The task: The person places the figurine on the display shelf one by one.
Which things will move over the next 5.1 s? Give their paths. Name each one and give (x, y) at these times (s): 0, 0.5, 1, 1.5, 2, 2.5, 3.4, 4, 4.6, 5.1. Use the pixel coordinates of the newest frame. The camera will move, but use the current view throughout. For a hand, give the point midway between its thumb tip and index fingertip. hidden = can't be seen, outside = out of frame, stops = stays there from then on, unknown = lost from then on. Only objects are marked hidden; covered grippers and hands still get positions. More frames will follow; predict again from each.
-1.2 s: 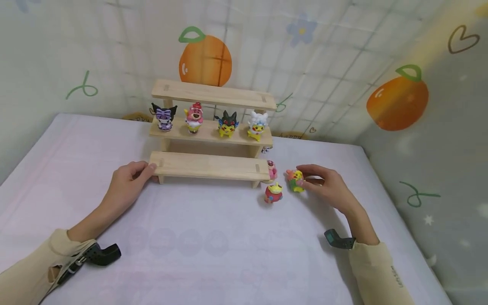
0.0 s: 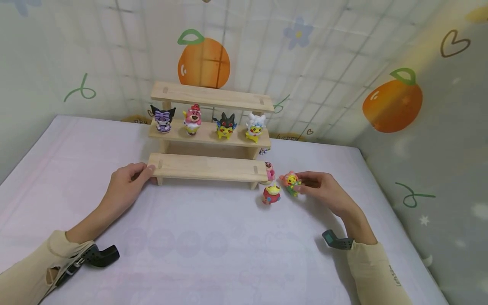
pink-hooded yellow and green figurine: (291, 184) (297, 179) (302, 168) (293, 166) (282, 163) (263, 162) (215, 164) (188, 162) (167, 157) (161, 157)
right hand: (307, 180) (312, 176) (314, 166) (306, 164) (296, 164) (277, 162) (232, 164) (208, 163) (188, 159) (182, 159)

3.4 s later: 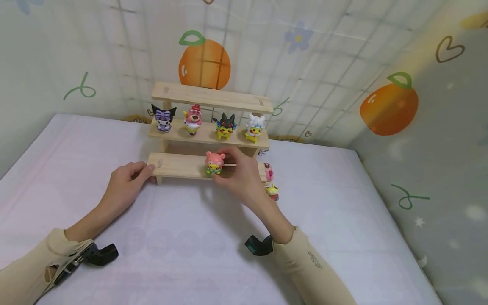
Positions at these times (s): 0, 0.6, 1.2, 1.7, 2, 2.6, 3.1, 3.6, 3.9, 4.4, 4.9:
pink-hooded yellow and green figurine: (214, 164) (188, 162) (167, 156) (161, 157) stops
right hand: (231, 164) (207, 163) (188, 159) (182, 158) (183, 160) (210, 163) (245, 161) (283, 164) (290, 169) (284, 185) (280, 193)

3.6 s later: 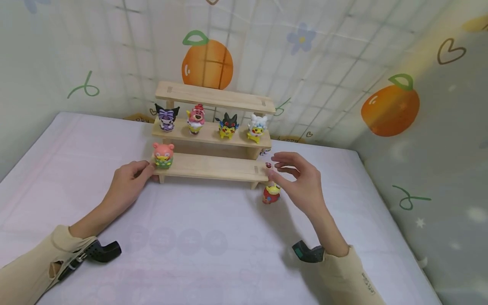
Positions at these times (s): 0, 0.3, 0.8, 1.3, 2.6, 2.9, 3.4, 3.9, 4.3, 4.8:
alien figurine in red outfit: (271, 194) (271, 194) (271, 193) (271, 192) (277, 179) (272, 172) (264, 169) (242, 163) (217, 159) (196, 156)
right hand: (285, 164) (292, 169) (285, 185) (281, 192) (284, 181) (281, 174) (276, 172) (256, 169) (234, 165) (214, 161)

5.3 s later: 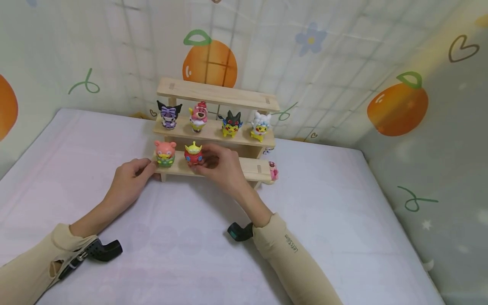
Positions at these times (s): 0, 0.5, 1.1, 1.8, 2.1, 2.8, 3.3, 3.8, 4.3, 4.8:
pink bear figurine on round base: (274, 171) (274, 171) (274, 171) (274, 171) (274, 171) (274, 172) (284, 167) (281, 165) (267, 167) (261, 168)
right hand: (213, 160) (234, 164) (282, 166) (291, 166) (287, 169) (282, 171) (295, 166) (293, 164) (281, 167) (276, 167)

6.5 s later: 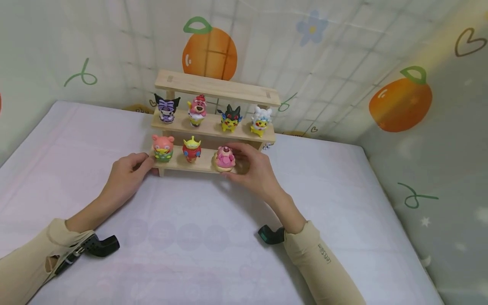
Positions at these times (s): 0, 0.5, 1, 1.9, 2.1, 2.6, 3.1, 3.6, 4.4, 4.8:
small purple and white figurine: (267, 146) (267, 146) (267, 146) (267, 146) (267, 146) (267, 146) (267, 146) (266, 147) (274, 160) (274, 162)
right hand: (241, 160) (251, 151) (304, 129) (319, 144) (310, 147) (297, 147) (282, 141) (282, 140) (285, 159) (287, 162)

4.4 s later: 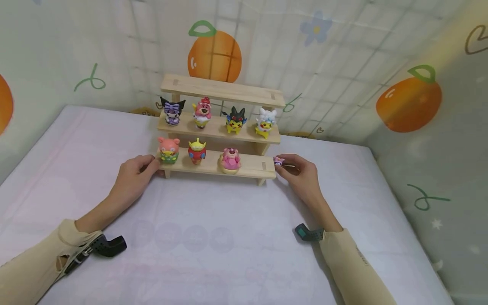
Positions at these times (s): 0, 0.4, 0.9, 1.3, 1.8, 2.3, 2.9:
small purple and white figurine: (279, 161) (279, 164) (293, 155) (276, 161) (273, 161) (263, 161) (261, 161)
right hand: (291, 161) (293, 163) (307, 153) (293, 159) (289, 162) (279, 161) (277, 162)

